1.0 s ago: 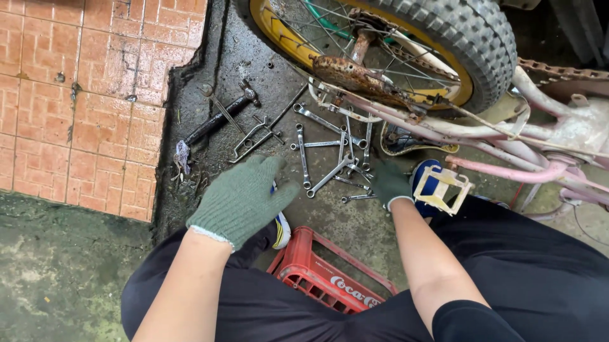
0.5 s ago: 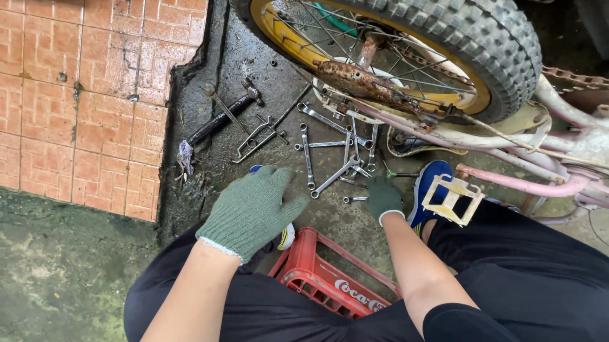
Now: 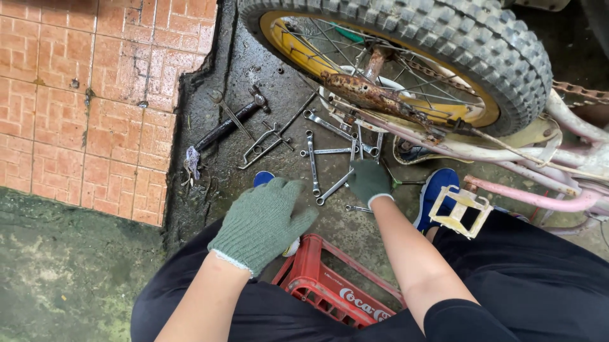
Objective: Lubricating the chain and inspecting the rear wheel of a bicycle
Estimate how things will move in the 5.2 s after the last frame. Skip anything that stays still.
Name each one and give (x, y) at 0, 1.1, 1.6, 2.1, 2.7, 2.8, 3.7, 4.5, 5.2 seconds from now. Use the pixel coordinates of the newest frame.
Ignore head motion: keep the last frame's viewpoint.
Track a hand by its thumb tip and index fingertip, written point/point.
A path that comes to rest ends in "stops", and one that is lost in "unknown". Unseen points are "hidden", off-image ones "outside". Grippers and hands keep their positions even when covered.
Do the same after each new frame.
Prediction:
silver combination wrench: (353, 155) (324, 176) (321, 175) (354, 275) (360, 270) (358, 256) (348, 238) outside (327, 281)
left hand: (313, 213)/(303, 188) (320, 218)/(305, 199) (324, 220)/(305, 205) (278, 144)/(278, 139) (321, 147)/(324, 134) (326, 146)/(329, 134) (339, 134)/(339, 111) (332, 179)/(338, 147) (290, 142)/(302, 128)
right hand: (351, 174)/(353, 172) (328, 175)/(328, 178) (331, 178)/(327, 178) (361, 204)/(354, 182) (393, 177)/(396, 164) (397, 171)/(399, 163) (397, 163)/(397, 149) (404, 183)/(416, 149) (403, 178)/(391, 153)

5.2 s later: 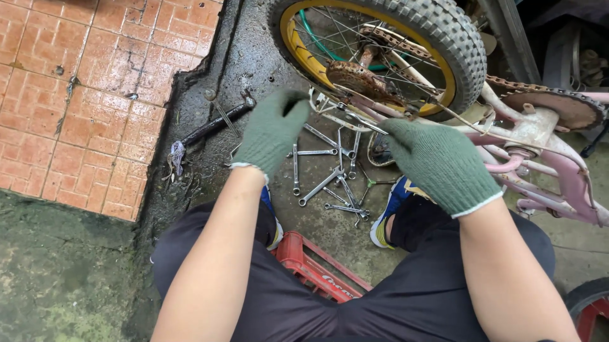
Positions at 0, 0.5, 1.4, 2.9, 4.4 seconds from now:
silver combination wrench: (375, 128) (368, 117) (369, 117) (353, 86) (377, 103)
left hand: (307, 104)/(312, 100) (329, 114)/(338, 108) (332, 113)/(340, 107) (344, 100)/(356, 79) (294, 40)/outside
right hand: (393, 138)/(383, 121) (381, 125)/(393, 128) (384, 127)/(383, 121) (375, 80)/(371, 62) (390, 104)/(397, 96)

